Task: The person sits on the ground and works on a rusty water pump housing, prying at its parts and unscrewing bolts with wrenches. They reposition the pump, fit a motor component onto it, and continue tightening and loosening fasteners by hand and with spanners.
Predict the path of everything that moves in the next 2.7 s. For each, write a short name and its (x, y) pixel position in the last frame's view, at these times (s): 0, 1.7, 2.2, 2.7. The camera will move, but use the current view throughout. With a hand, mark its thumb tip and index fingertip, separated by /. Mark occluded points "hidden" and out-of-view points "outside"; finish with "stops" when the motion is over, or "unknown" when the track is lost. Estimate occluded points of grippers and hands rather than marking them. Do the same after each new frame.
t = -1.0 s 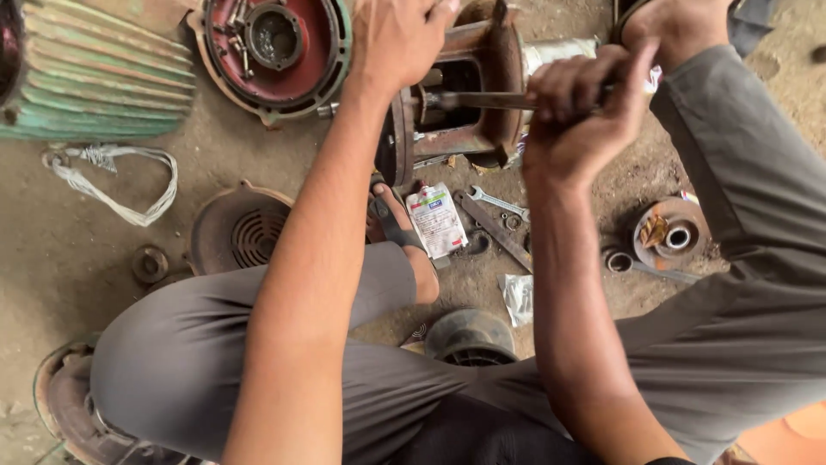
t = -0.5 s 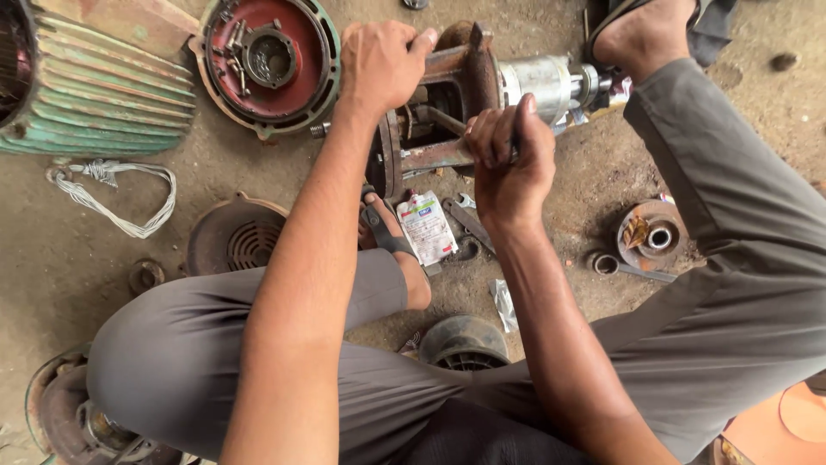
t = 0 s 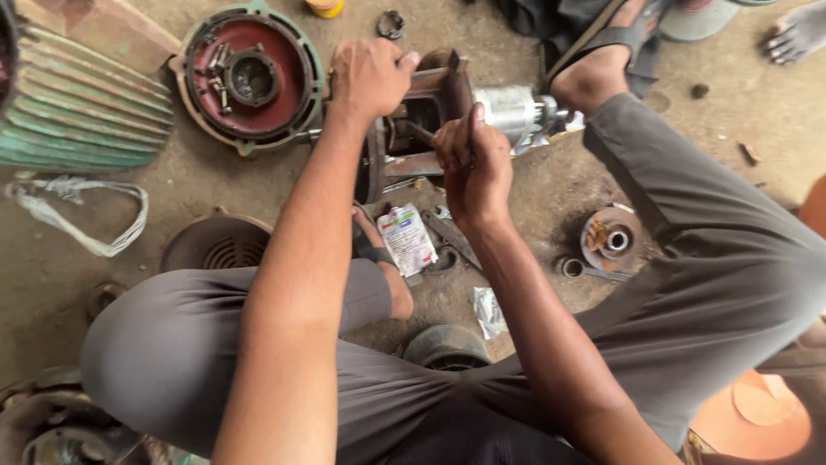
long metal wrench: (434, 139) hidden hidden (463, 106)
left hand: (418, 51)/(398, 68) (419, 22)/(400, 45) (421, 24)/(397, 57) (412, 25)/(403, 46)

